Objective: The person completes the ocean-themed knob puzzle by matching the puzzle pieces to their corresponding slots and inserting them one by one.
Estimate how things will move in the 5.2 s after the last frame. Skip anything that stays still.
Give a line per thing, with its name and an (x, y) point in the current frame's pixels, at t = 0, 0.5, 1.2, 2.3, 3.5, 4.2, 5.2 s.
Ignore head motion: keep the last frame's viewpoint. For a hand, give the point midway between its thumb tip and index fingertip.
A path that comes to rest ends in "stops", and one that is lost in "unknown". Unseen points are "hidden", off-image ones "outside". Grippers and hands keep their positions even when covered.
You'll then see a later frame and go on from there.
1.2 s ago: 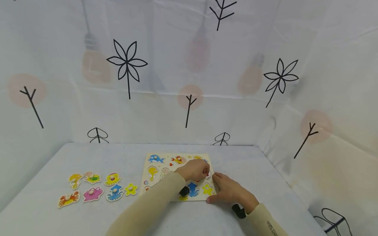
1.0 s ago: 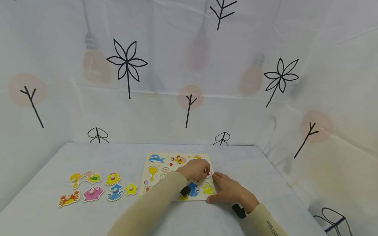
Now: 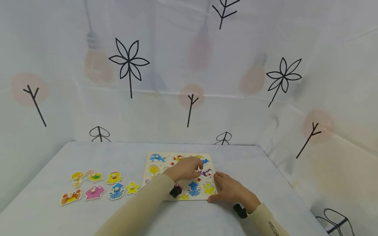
yellow octopus puzzle piece: (115, 178) (115, 178) (115, 178) (115, 178) (115, 178) (116, 177) (129, 178)
left hand: (207, 174) (184, 177) (153, 178) (124, 176) (121, 179) (121, 179) (135, 179)

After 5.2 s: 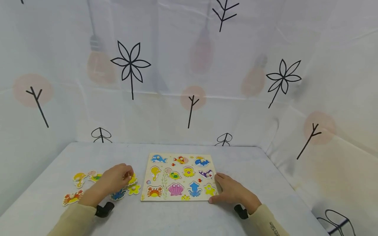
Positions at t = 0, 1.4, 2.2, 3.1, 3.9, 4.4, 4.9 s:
yellow octopus puzzle piece: (131, 179) (186, 172) stops
left hand: (136, 180) (189, 173) (195, 172) (195, 172) (188, 178) (168, 179) (143, 177)

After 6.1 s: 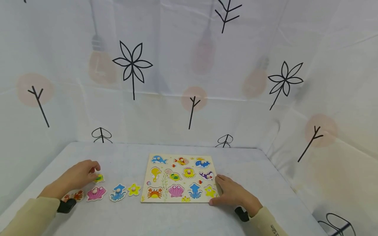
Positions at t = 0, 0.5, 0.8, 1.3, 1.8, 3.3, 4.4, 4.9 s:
green turtle puzzle piece: (97, 178) (97, 177) (97, 177) (98, 177) (105, 175) (155, 175) (174, 176) (175, 176)
left hand: (102, 176) (101, 178) (101, 178) (102, 179) (109, 176) (160, 174) (179, 176) (179, 177)

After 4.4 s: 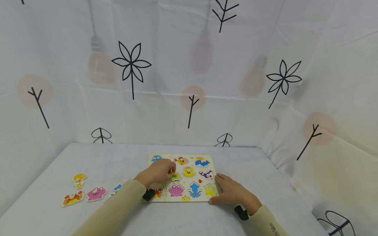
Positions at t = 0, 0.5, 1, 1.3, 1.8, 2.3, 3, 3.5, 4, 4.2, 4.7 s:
left hand: (178, 176) (179, 176) (180, 176) (180, 175) (176, 177) (162, 182) (133, 184) (106, 180) (87, 181) (85, 183) (85, 183)

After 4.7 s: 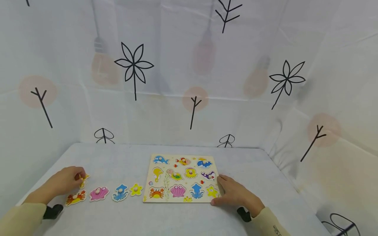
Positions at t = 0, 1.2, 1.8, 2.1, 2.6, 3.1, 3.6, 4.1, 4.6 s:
yellow seahorse puzzle piece: (83, 180) (111, 173) (140, 172) (149, 173) (158, 175) stops
left hand: (88, 181) (116, 175) (146, 172) (155, 173) (162, 175) (162, 175) (162, 175) (159, 176) (148, 184)

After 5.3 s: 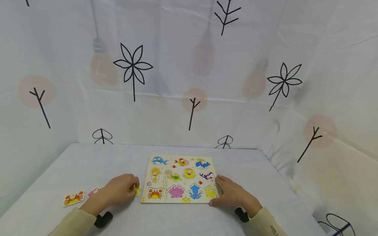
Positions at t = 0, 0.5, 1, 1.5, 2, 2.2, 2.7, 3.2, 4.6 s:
yellow starfish puzzle piece: (136, 191) (136, 191) (138, 188) (158, 186) (186, 189) (195, 190) (208, 191) stops
left hand: (141, 191) (141, 192) (142, 189) (162, 187) (190, 190) (200, 191) (212, 192) (216, 193) (191, 193)

